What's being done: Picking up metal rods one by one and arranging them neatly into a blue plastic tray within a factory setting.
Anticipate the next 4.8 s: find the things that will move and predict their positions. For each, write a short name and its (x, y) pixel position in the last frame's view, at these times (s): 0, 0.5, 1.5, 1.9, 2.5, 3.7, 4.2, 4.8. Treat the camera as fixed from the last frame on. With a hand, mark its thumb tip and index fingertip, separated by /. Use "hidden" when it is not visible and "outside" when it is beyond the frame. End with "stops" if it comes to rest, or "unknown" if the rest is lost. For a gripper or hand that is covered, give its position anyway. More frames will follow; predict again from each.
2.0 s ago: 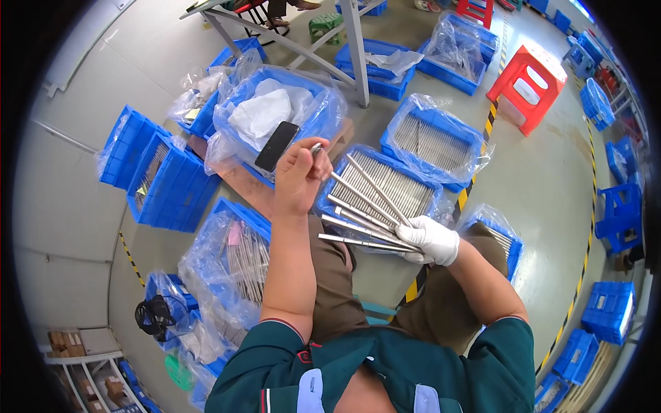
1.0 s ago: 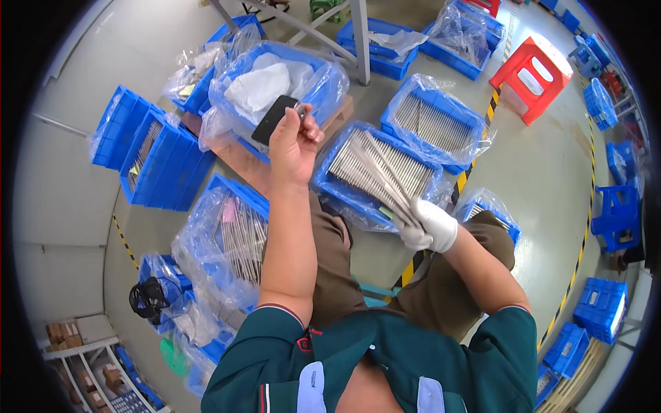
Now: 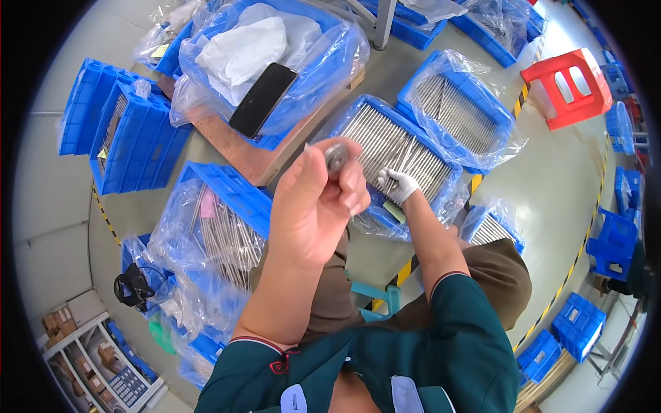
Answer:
small round metal ring gauge: (336, 157) (330, 157) (363, 155) (364, 142) hidden (367, 125) (396, 162) (404, 164)
bunch of steel rods: hidden hidden hidden hidden hidden (446, 99) (514, 88) (483, 183)
left hand: (299, 146)/(354, 146) (290, 148)/(348, 148) (336, 140)/(375, 149) (339, 125)/(377, 143) unknown
right hand: (391, 170)/(384, 169) (404, 174)/(407, 177) (430, 121)/(429, 121) (450, 118)/(453, 120) (423, 103)/(430, 106) (446, 100)/(444, 112) (513, 107)/(510, 121) (484, 229)/(486, 228)

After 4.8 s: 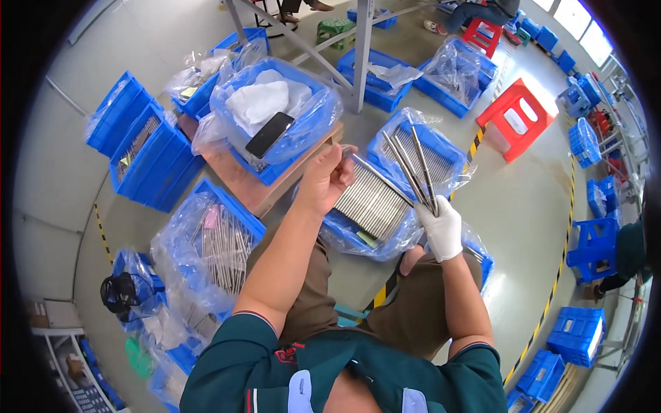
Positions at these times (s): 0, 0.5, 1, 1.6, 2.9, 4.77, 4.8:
small round metal ring gauge: (347, 153) (346, 152) (352, 164) (311, 136) (365, 177) (368, 185) (368, 185)
bunch of steel rods: (409, 173) (400, 175) (391, 174) (391, 176) (374, 183) (371, 187) (371, 187)
left hand: (336, 147)/(353, 151) (339, 150)/(353, 152) (348, 163)/(357, 157) (308, 137)/(319, 136) (360, 176)/(367, 170) (366, 183)/(372, 179) (366, 183)/(372, 179)
right hand: (418, 206)/(421, 208) (409, 203)/(417, 203) (400, 200)/(402, 200) (402, 204)/(404, 207) (391, 212)/(392, 209) (387, 209)/(384, 209) (387, 209)/(383, 209)

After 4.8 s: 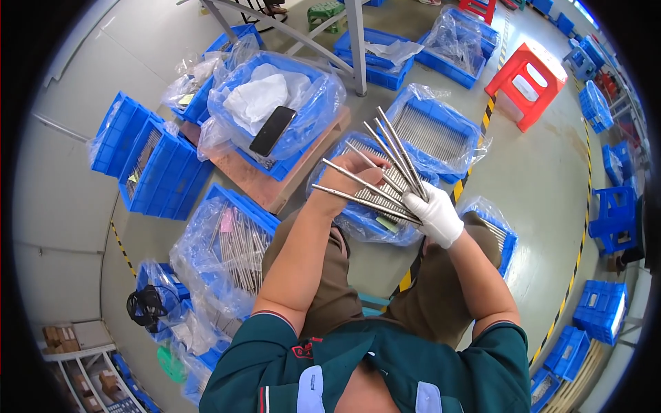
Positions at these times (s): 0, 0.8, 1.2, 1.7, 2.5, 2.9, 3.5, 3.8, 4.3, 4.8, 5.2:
small round metal ring gauge: (381, 172) (346, 144) (355, 156) (366, 161) (329, 141) (350, 156) (368, 176) (375, 178) (341, 156) (374, 179) (326, 128)
bunch of steel rods: (384, 173) (373, 188) (378, 184) (382, 185) (377, 190) (370, 198) (365, 198) (367, 196) (365, 212) (364, 207) (365, 199)
left hand: (378, 170)/(384, 165) (334, 142)/(353, 142) (348, 151)/(354, 145) (364, 165)/(373, 155) (323, 141)/(339, 137) (339, 152)/(350, 148) (361, 183)/(369, 171) (371, 185)/(375, 172) (335, 156)/(349, 149) (368, 183)/(383, 170) (316, 123)/(337, 123)
right hand: (403, 195)/(400, 195) (400, 198)/(402, 220) (404, 198)/(399, 203) (406, 198)/(399, 201) (403, 204)/(402, 217) (397, 211)/(393, 222) (395, 208)/(394, 227) (396, 207)/(395, 227) (395, 225)/(392, 240) (397, 218)/(397, 242) (397, 213)/(400, 241)

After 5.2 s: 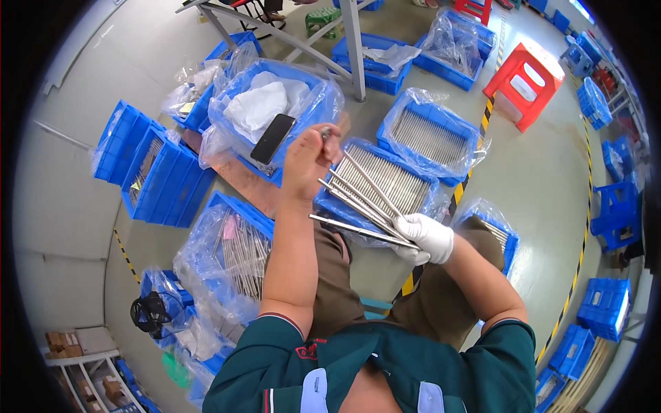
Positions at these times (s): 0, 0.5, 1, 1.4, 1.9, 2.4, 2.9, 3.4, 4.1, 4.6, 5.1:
small round metal ring gauge: (325, 135) hidden hidden hidden hidden hidden (346, 145) (344, 153) (356, 153) (351, 155) (365, 164)
bunch of steel rods: (366, 204) (435, 138) (434, 175) (402, 183) (368, 229) (400, 167) (441, 142) (410, 159) (419, 154) (413, 156) (412, 156)
left hand: (315, 131)/(337, 130) (398, 179)/(422, 181) (402, 181)/(419, 196) (363, 147)/(362, 157) (370, 163)/(364, 174) (317, 131)/(331, 136) (332, 140)/(352, 143) (337, 146)/(364, 147) (352, 154)/(364, 148) (347, 155)/(357, 153) (363, 166)/(370, 161)
right hand: (398, 218)/(401, 246) (403, 183)/(411, 189) (428, 148)/(435, 135) (448, 163)/(425, 176) (379, 248)/(365, 257) (410, 197)/(403, 212) (441, 171)/(439, 182) (419, 192)/(420, 190) (433, 181)/(441, 183) (430, 183)/(440, 186) (426, 184)/(436, 187)

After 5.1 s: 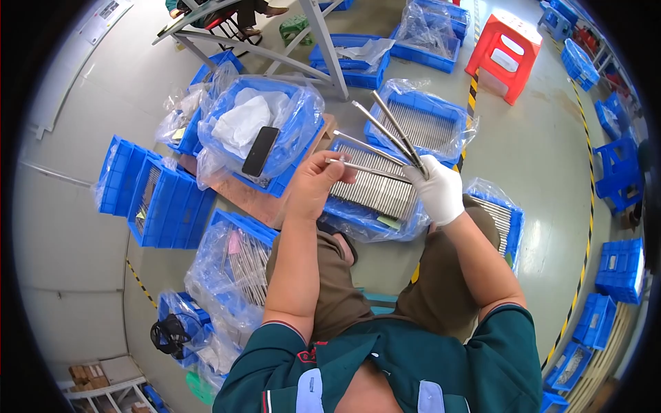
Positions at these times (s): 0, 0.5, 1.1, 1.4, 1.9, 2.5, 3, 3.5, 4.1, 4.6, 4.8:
small round metal ring gauge: (342, 160) (306, 147) (360, 171) (298, 149) (319, 155) (320, 153) (322, 152) (335, 163) (313, 155) (332, 167) (357, 181)
bunch of steel rods: (388, 145) (395, 138) (372, 159) (382, 159) (371, 172) (370, 174) (366, 181) (368, 187) (362, 196) stops
left hand: (340, 162)/(347, 156) (296, 146)/(310, 145) (360, 177)/(364, 166) (296, 149)/(308, 147) (310, 157)/(326, 153) (338, 169)/(346, 163) (311, 154)/(330, 149) (326, 161)/(336, 157) (308, 157)/(320, 150) (333, 175)/(342, 161) (354, 187)/(367, 171)
right hand: (407, 169)/(417, 171) (411, 166)/(419, 167) (393, 184)/(395, 179) (401, 182)/(400, 180) (392, 196)/(391, 199) (392, 196)/(389, 198) (391, 190)/(395, 208) (391, 195)/(397, 210) (388, 207)/(396, 223) (386, 207)/(394, 228) (384, 205)/(382, 229)

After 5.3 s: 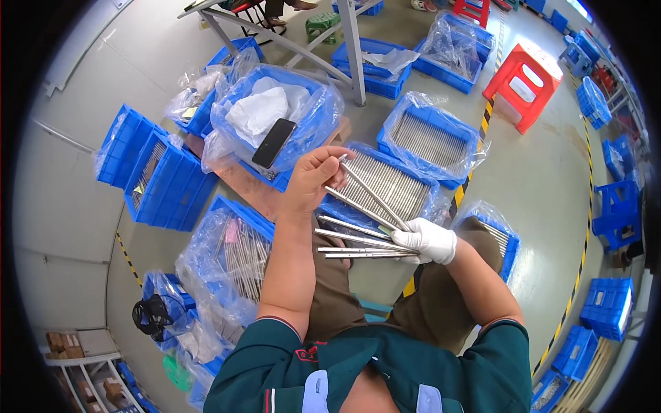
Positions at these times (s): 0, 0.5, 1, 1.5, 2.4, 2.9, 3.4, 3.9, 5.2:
small round metal ring gauge: (343, 159) (343, 162) (314, 140) (323, 140) (326, 149) (322, 153) (331, 146) (346, 147) (346, 134)
bunch of steel rods: (369, 219) (371, 219) (373, 225) (398, 235) (404, 203) (412, 199) hidden hidden hidden
left hand: (334, 159)/(351, 155) (336, 163)/(354, 158) (303, 140)/(320, 137) (310, 137)/(332, 137) (308, 143)/(337, 148) (301, 147)/(334, 151) (311, 138)/(343, 143) (329, 139)/(356, 148) (334, 126)/(353, 139)
right hand: (393, 233)/(396, 253) (396, 234)/(396, 251) (397, 235)/(399, 256) (393, 247)/(390, 249) (394, 209)/(397, 213) (409, 204)/(415, 201) (407, 195)/(412, 194) (420, 135)/(421, 136) (442, 163)/(445, 167)

